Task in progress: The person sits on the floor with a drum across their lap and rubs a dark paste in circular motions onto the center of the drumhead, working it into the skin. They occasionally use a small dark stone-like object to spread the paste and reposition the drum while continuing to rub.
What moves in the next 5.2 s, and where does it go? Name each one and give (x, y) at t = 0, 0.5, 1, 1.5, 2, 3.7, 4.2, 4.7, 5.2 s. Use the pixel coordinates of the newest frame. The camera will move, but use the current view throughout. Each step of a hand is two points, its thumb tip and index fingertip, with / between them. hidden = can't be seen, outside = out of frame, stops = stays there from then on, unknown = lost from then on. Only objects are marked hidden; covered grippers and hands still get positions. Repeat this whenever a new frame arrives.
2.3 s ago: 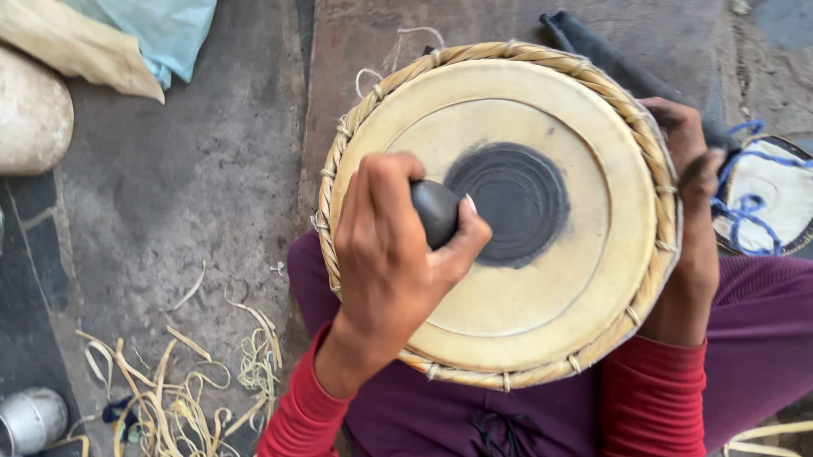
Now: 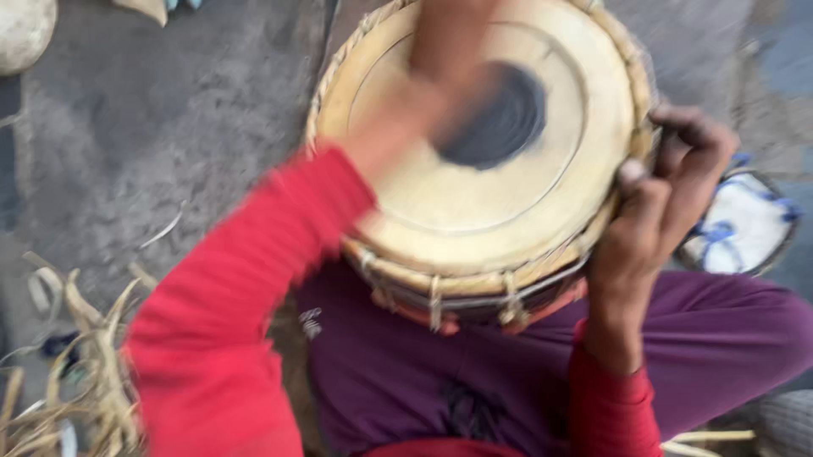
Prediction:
laced hand drum: (480, 146) (482, 145) (485, 156) (472, 172) (463, 161) (518, 180) (530, 213) (520, 212) (529, 214)
left hand: (540, 48)/(556, 38) (557, 49)/(571, 44) unknown
right hand: (636, 182)/(665, 123) (644, 159)/(673, 110) (635, 180)/(670, 129) (612, 213)/(655, 155) (609, 203)/(645, 160) (688, 224)/(733, 171) (734, 240)/(754, 155) (691, 201)/(764, 167) outside/(776, 166)

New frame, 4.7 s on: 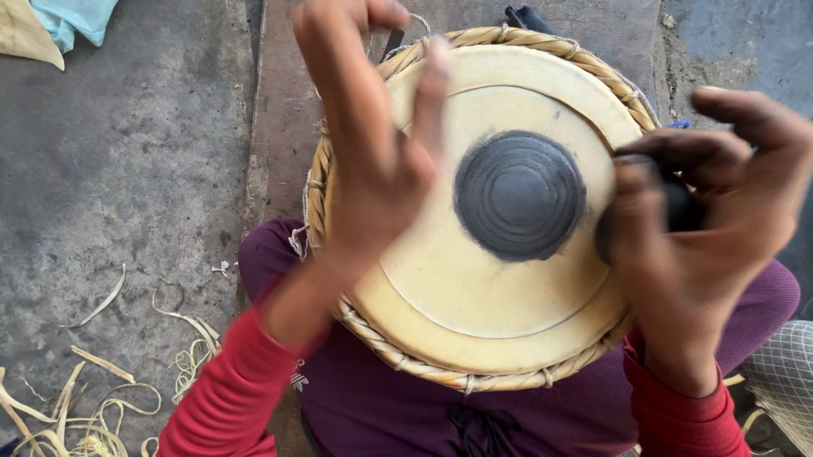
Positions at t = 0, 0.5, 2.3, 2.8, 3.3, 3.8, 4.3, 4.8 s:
laced hand drum: (489, 209) (495, 208) (571, 171) (582, 159) (576, 164) (582, 173) (574, 177) (568, 182)
smooth black stone: (654, 213) (659, 227) (595, 53) (615, 53) (606, 20) (598, 41) (592, 60) (586, 75)
left hand: (441, 67)/(399, 42) (426, 92)/(398, 65) (547, 254)/(531, 190) (559, 254)/(544, 186) (564, 261)/(548, 189) (572, 279)/(557, 212) (546, 284)/(524, 215) (543, 287)/(529, 225)
right hand: (643, 171)/(701, 130) (754, 142)/(712, 128) (592, 66)/(592, 32) (609, 54)/(619, 5) outside outside outside (624, 9)/outside

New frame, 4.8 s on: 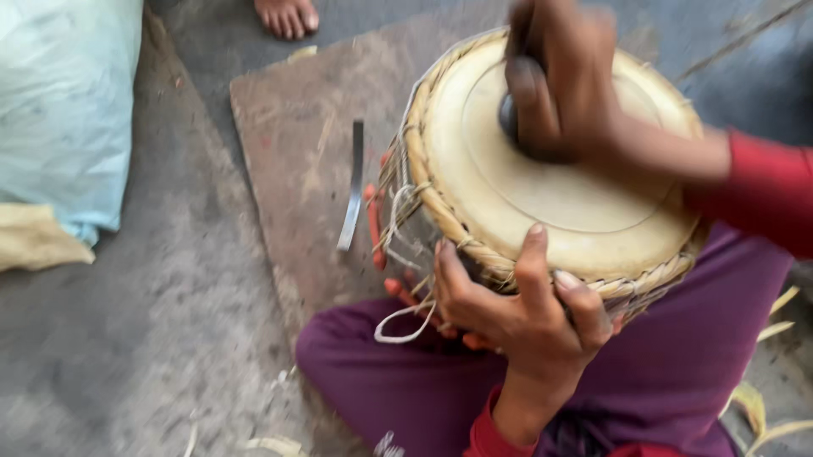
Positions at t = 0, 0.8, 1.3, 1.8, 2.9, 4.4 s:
laced hand drum: (544, 190) (544, 174) (540, 168) (521, 229) (521, 221) (502, 207)
left hand: (565, 281)/(529, 235) (572, 271)/(535, 228) (568, 276)/(531, 225) (507, 361)/(481, 303) (444, 212)/(443, 224) (469, 118)/(471, 138)
right hand: (523, 50)/(521, 32) (530, 58)/(518, 54) (550, 65)/(541, 64) (530, 42)/(513, 67) (678, 114)/(617, 106) (655, 94)/(623, 97)

